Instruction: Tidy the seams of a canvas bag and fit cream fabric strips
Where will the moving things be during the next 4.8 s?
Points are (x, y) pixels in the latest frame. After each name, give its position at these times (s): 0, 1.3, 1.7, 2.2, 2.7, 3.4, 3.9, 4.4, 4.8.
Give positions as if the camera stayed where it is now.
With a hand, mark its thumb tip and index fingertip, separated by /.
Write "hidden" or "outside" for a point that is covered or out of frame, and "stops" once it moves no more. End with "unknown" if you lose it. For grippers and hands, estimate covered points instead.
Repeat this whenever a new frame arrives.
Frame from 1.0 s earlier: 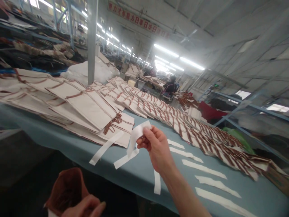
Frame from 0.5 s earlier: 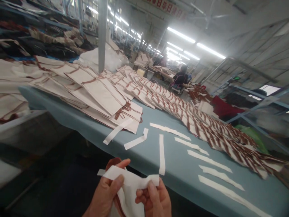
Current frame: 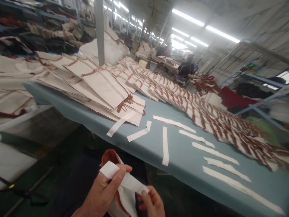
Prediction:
cream canvas bag with brown trim: (121, 193) (103, 195) (106, 196) (111, 191) (111, 194) (109, 196) (107, 189) (114, 188) (116, 182)
cream fabric strip: (127, 180) (116, 188) (119, 186) (123, 192) (121, 189) (118, 188) (120, 185) (125, 191) (130, 186)
left hand: (124, 170)/(129, 172) (101, 182)/(99, 202) (108, 183)/(101, 200) (123, 175)/(116, 196) (121, 173)/(106, 196) (119, 174)/(106, 196) (120, 175)/(115, 195) (119, 169)/(118, 195) (117, 170)/(123, 180)
right hand: (146, 186)/(143, 190) (120, 182)/(116, 192) (124, 179)/(120, 191) (124, 188)/(123, 196) (124, 183)/(124, 190) (121, 181)/(121, 187) (120, 179)/(123, 179) (121, 182)/(123, 179) (131, 178)/(125, 166)

